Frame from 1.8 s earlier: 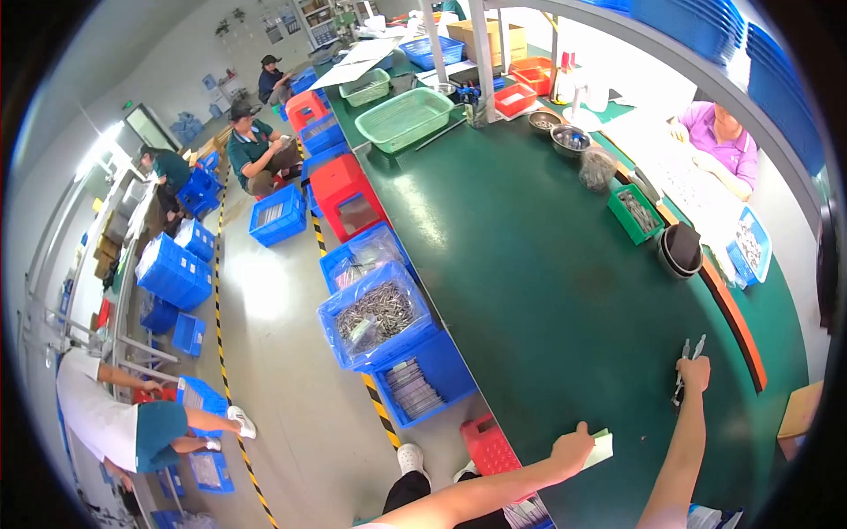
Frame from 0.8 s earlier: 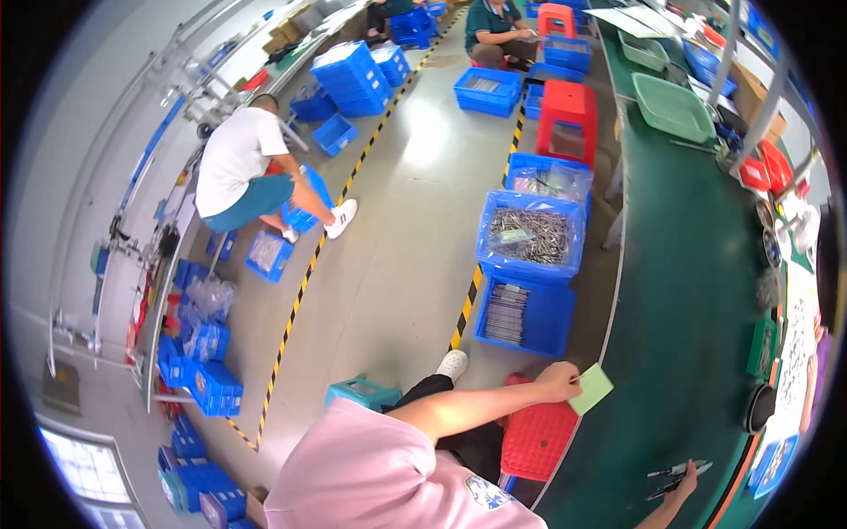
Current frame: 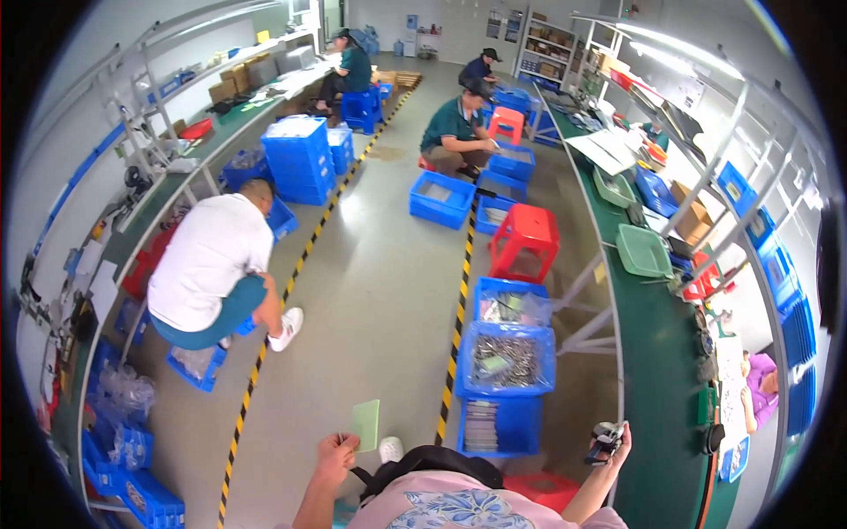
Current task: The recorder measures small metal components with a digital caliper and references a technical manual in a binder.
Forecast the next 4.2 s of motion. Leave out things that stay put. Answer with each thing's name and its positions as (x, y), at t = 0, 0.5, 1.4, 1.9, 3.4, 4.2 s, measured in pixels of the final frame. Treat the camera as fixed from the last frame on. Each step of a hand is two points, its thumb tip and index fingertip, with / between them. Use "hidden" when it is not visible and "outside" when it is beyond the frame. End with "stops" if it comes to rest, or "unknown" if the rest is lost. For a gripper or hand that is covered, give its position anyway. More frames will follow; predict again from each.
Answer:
green sticky note pad: (365, 425) (356, 336) (439, 167) (472, 148) (581, 183) (643, 216)
bunch of micrometers: (605, 442) (564, 324) (564, 226) (559, 196) (625, 234) (632, 220)
left hand: (355, 437)/(352, 440) (343, 347)/(340, 349) (427, 166)/(425, 167) (464, 143)/(461, 143) (576, 175)/(574, 174) (640, 212)/(637, 212)
right hand: (628, 423)/(620, 425) (587, 325)/(577, 327) (587, 264)/(582, 263) (580, 234)/(575, 236) (615, 241)/(620, 246) (630, 249)/(629, 255)

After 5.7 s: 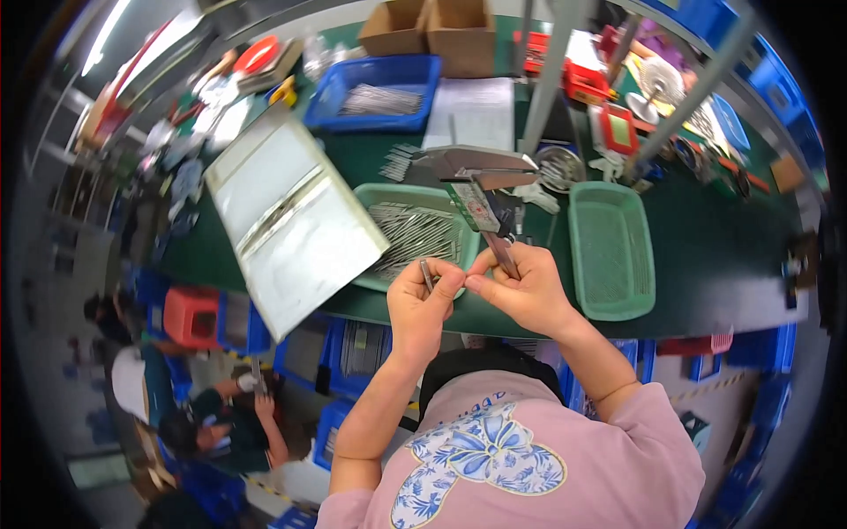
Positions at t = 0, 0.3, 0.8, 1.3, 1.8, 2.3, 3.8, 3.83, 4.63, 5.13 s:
digital caliper: (476, 208) (405, 237) (459, 273) (415, 336) (437, 328) (431, 329) (410, 330) (409, 322) (438, 299) (433, 336)
long metal rod: (427, 276) (383, 314) (335, 335) (319, 370) (350, 376) (345, 386) (355, 395) (356, 396) (355, 389) (367, 401)
small metal pin: (466, 275) (415, 305) (357, 324) (339, 355) (375, 364) (367, 384) hidden hidden (370, 373) (384, 381)
left hand: (453, 272)/(452, 276) (414, 312)/(410, 305) (352, 327)/(353, 323) (330, 362)/(331, 360) (371, 366)/(367, 364) (364, 389)/(367, 382) (334, 392)/(338, 384) (338, 396)/(343, 389) (367, 376)/(368, 371) (398, 383)/(393, 378)
right hand: (475, 284)/(481, 277) (429, 308)/(431, 296) (480, 295)/(508, 254) (462, 336)/(480, 299) (476, 328)/(515, 281) (471, 329)/(498, 288) (453, 331)/(463, 301) (453, 317)/(465, 289) (473, 308)/(510, 265) (479, 326)/(472, 266)

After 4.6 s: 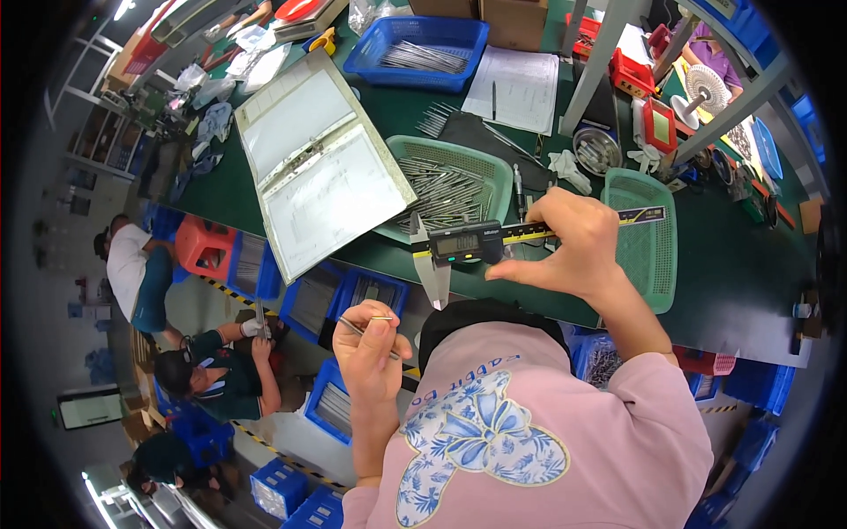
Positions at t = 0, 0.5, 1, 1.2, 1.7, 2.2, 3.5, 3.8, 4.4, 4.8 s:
digital caliper: (468, 243) (480, 266) (466, 259) (465, 258) (450, 258) (487, 233) (452, 265) (445, 266) (451, 252) (449, 253)
long metal rod: (361, 333) (372, 348) (370, 357) (367, 356) (360, 352) (363, 358) (372, 361) (366, 361) (347, 359) (347, 360)
small metal pin: (380, 319) (394, 328) (409, 338) (405, 338) (396, 335) (401, 337) (413, 339) (405, 340) (382, 337) (383, 337)
left hand: (377, 321)/(378, 316) (409, 333)/(404, 326) (411, 344)/(406, 341) (406, 343)/(401, 339) (397, 341)/(390, 334) (398, 342)/(393, 337) (415, 348)/(405, 345) (403, 345)/(399, 341) (377, 344)/(372, 336) (379, 345)/(375, 335)
right hand: (500, 265)/(544, 227) (506, 282)/(511, 212) (507, 272)/(495, 215) (506, 270)/(499, 220) (496, 272)/(505, 237) (501, 266)/(518, 222) (485, 275)/(515, 240) (485, 272)/(506, 239) (482, 269)/(498, 230) (482, 269)/(500, 233)

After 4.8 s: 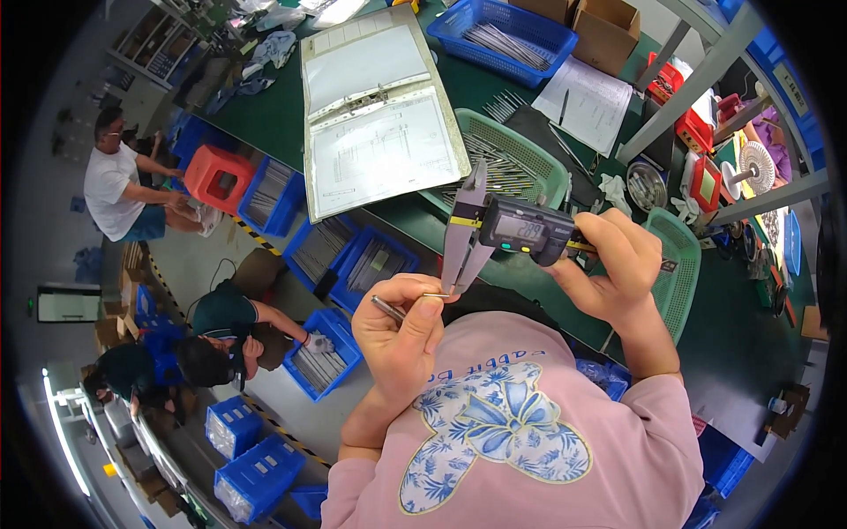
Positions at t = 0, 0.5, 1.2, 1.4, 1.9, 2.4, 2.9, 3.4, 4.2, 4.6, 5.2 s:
digital caliper: (524, 229) (519, 224) (513, 227) (521, 222) (521, 231) (524, 234) (516, 233) (520, 216) (531, 195) (512, 217) (520, 232)
long metal rod: (389, 311) (390, 307) (390, 307) (403, 313) (406, 314) (409, 314) (408, 311) (395, 300) (398, 302) (390, 303) (407, 309)
small metal pin: (435, 295) (437, 292) (434, 294) (450, 299) (456, 301) (459, 302) (452, 298) (432, 298) (439, 287) (428, 290) (452, 295)
left hand: (429, 303)/(427, 291) (430, 299)/(425, 287) (425, 296)/(419, 288) (441, 303)/(437, 296) (449, 307)/(446, 297) (452, 307)/(453, 299) (449, 305)/(445, 299) (424, 303)/(429, 291) (434, 288)/(436, 283) (421, 293)/(423, 287) (448, 302)/(450, 288)
right hand: (550, 253)/(579, 225) (549, 254)/(580, 228) (547, 254)/(574, 227) (549, 254)/(572, 218) (550, 255)/(575, 223) (550, 256)/(585, 230) (546, 257)/(584, 234) (558, 256)/(568, 217) (557, 234)/(580, 208) (554, 250)/(586, 227) (554, 260)/(568, 215)

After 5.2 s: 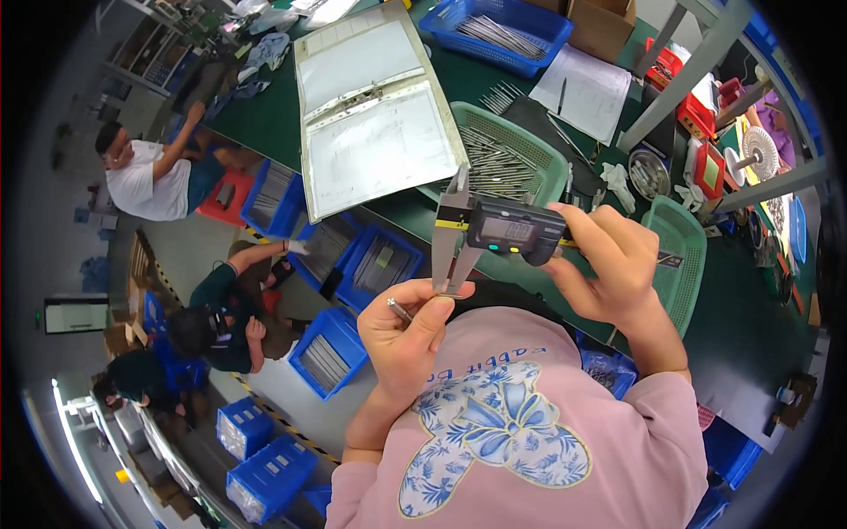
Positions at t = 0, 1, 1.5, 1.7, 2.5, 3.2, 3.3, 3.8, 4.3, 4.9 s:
digital caliper: (513, 229) (512, 241) (527, 231) (526, 231) (520, 227) (511, 203) (472, 219) (492, 218) (509, 236) (521, 230)
long metal rod: (401, 311) (407, 324) (399, 318) (392, 316) (398, 315) (395, 286) (406, 279) (365, 280) (411, 300) (390, 322)
small metal pin: (446, 295) (452, 306) (445, 302) (439, 300) (444, 299) (425, 276) (434, 276) (453, 271) (455, 288) (439, 309)
left hand: (442, 302)/(444, 288) (450, 310)/(453, 301) (439, 309)/(436, 299) (432, 306)/(427, 294) (435, 305)/(431, 297) (418, 283)/(423, 279) (419, 273)/(424, 269) (392, 271)/(392, 266) (448, 295)/(450, 282) (428, 314)/(425, 303)
right hand: (551, 256)/(563, 210) (545, 261)/(581, 236) (557, 257)/(576, 224) (558, 257)/(579, 224) (556, 256)/(583, 232) (529, 265)/(541, 238) (495, 284)/(498, 258) (467, 279)/(469, 270) (471, 294)/(474, 285) (549, 257)/(559, 195)

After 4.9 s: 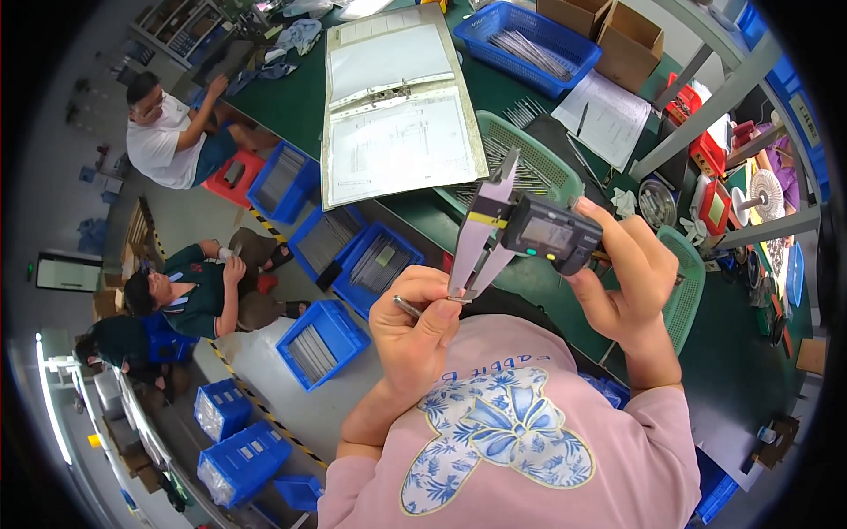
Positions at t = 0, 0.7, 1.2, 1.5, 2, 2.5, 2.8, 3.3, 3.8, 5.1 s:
digital caliper: (547, 233) (541, 241) (539, 235) (529, 235) (538, 218) (466, 245) (497, 227) (527, 226) (530, 225) (516, 221)
long metal rod: (409, 308) (415, 308) (420, 307) (415, 308) (411, 302) (423, 292) (393, 289) stops
small metal pin: (459, 300) (466, 301) (474, 300) (465, 301) (461, 290) (449, 287) (442, 285) (430, 282) (438, 282) (437, 282)
left hand: (448, 304)/(447, 293) (457, 305)/(457, 296) (464, 303)/(463, 300) (457, 303)/(457, 305) (451, 297)/(449, 289) (458, 287)/(462, 277) (422, 277)/(429, 265) (417, 286)/(428, 271) (424, 287)/(434, 272) (425, 285)/(432, 271)
right hand: (569, 262)/(587, 204) (562, 268)/(588, 219) (566, 261)/(599, 235) (559, 263)/(593, 239) (561, 263)/(574, 230) (491, 295)/(489, 278) (530, 271)/(538, 226) (554, 259)/(573, 222) (557, 259)/(576, 229) (549, 260)/(577, 236)

